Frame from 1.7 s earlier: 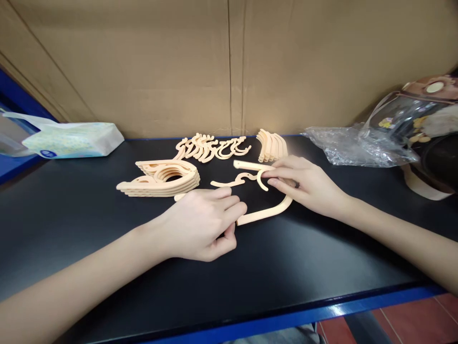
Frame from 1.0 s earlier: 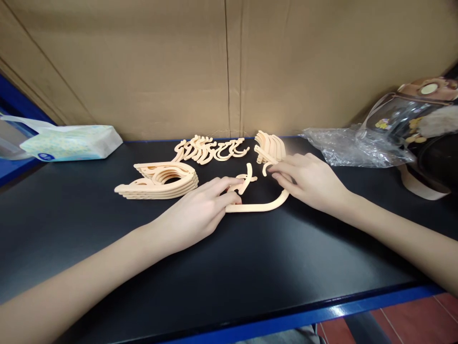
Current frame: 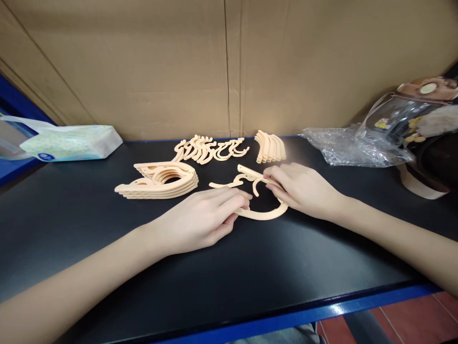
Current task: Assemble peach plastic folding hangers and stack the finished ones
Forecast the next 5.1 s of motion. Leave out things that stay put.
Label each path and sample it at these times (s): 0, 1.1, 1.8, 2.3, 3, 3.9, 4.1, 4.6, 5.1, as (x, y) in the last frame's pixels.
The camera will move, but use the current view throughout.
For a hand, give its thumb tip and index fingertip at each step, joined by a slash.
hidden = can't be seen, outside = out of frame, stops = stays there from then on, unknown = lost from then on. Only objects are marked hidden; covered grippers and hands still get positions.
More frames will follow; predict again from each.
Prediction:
peach plastic folding hanger: (259, 201) (249, 219) (223, 207) (223, 203) (225, 207) (228, 205) (228, 204) (228, 198) (230, 196)
small peach plastic hook clip: (233, 183) (233, 183) (252, 183) (254, 190) (276, 189) (280, 194) (280, 195) (281, 189) (277, 194)
left hand: (234, 214)/(247, 214) (243, 212)/(227, 210) (225, 196)/(217, 202) (222, 193)/(224, 200) (216, 190)/(225, 193) (252, 236)/(252, 210) (247, 226)/(245, 220) (248, 216)/(241, 219) (247, 212)/(241, 215)
right hand: (268, 184)/(268, 182) (265, 243)/(241, 212) (273, 188)/(264, 189) (263, 214)/(256, 207) (283, 190)/(269, 190) (283, 188)/(273, 192) (278, 199)/(271, 197) (274, 199)/(281, 200) (271, 198)/(286, 209)

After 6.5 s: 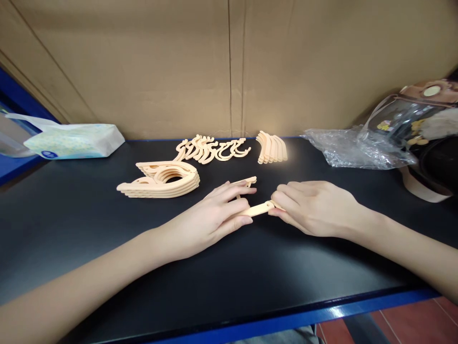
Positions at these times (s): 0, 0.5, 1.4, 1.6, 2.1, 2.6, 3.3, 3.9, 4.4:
peach plastic folding hanger: (236, 201) (235, 201) (234, 199) (234, 200) (234, 200) (234, 200) (234, 200) (233, 201) (225, 209)
small peach plastic hook clip: (278, 205) (281, 206) (282, 202) (281, 203) (280, 205) (280, 204) (282, 209) (282, 206) (273, 225)
left hand: (250, 220)/(249, 224) (249, 221)/(247, 225) (249, 222)/(248, 222) (249, 220)/(249, 221) (248, 221)/(248, 223) (248, 222)/(246, 224) (248, 220)/(249, 223) (246, 220)/(243, 225) (261, 227)/(251, 226)
right hand: (272, 210)/(284, 209) (271, 210)/(283, 211) (266, 214)/(283, 217) (267, 214)/(280, 220) (267, 212)/(265, 210) (264, 214)/(266, 217) (267, 211)/(268, 215) (268, 217)/(268, 210) (266, 234)/(266, 227)

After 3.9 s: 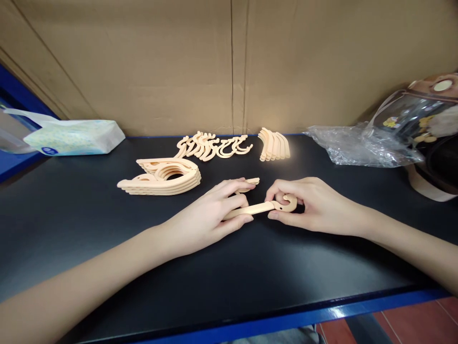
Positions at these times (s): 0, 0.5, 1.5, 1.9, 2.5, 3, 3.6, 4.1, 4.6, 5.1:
peach plastic folding hanger: (235, 199) (226, 206) (224, 205) (232, 199) (236, 194) stops
small peach plastic hook clip: (285, 204) (276, 223) (278, 218) (287, 206) (284, 198) (290, 190) (290, 193) (290, 190) (281, 184) (283, 191)
left hand: (248, 218)/(245, 223) (264, 226)/(254, 224) (264, 232)/(251, 226) (249, 219)/(241, 218) (251, 207)/(243, 211) (251, 205)/(242, 209) (253, 213)/(250, 192) (249, 211)/(242, 214) (248, 205)/(241, 213) (248, 211)/(242, 215)
right hand: (271, 215)/(270, 208) (268, 233)/(268, 225) (268, 229)/(271, 225) (273, 218)/(279, 213) (270, 206)/(275, 205) (271, 209)/(280, 209) (272, 213)/(285, 214) (272, 205)/(284, 210) (277, 180)/(286, 198) (272, 199)/(288, 205)

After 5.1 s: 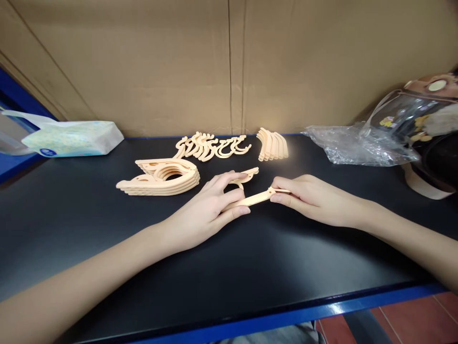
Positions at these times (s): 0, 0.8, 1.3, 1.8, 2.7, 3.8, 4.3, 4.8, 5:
small peach plastic hook clip: (281, 190) (280, 195) (282, 195) (280, 191) (281, 191) (281, 199) (281, 202) (282, 204) (283, 206)
left hand: (247, 210)/(241, 215) (248, 212)/(243, 216) (248, 212)/(241, 216) (247, 214)/(243, 215) (247, 214)/(241, 214) (247, 216)/(241, 217) (247, 218)/(245, 218) stops
right hand: (270, 199)/(286, 204) (271, 200)/(282, 202) (269, 198)/(290, 205) (270, 201)/(290, 204) (272, 202)/(291, 205) (272, 204)/(288, 208) (273, 206)/(286, 211) stops

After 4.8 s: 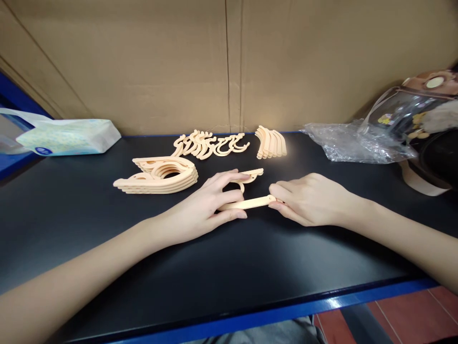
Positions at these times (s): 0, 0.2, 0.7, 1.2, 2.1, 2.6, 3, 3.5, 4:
peach plastic folding hanger: (233, 192) (233, 193) (231, 193) (230, 193) (236, 200) (235, 196) (238, 198) (251, 214) (259, 212)
small peach plastic hook clip: (279, 201) (280, 203) (277, 201) (275, 195) (262, 217) (261, 203) (256, 197) (258, 206) (253, 199)
left hand: (245, 216)/(240, 216) (246, 217)/(238, 217) (248, 224)/(240, 191) (248, 221)/(237, 190) (251, 232)/(241, 165) (249, 228)/(245, 167) (229, 190)/(242, 162) (227, 199)/(248, 173) (240, 229)/(253, 180)
right hand: (270, 203)/(280, 202) (271, 205)/(282, 205) (277, 214)/(277, 218) (268, 205)/(278, 192) (270, 228)/(253, 225) (270, 213)/(249, 204) (270, 200)/(252, 193) (270, 189)/(258, 179) (265, 204)/(245, 195)

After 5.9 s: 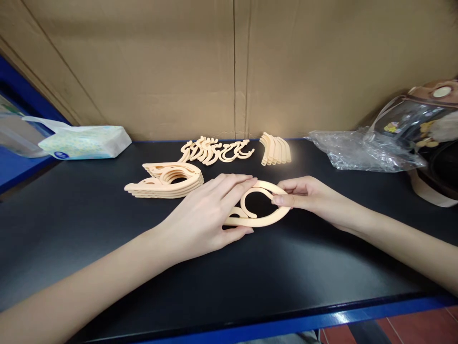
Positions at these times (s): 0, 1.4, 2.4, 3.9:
peach plastic folding hanger: (252, 204) (167, 172) stops
left hand: (247, 223)/(256, 184) (161, 185)/(172, 155) (167, 185)/(175, 159) (214, 180)/(222, 146)

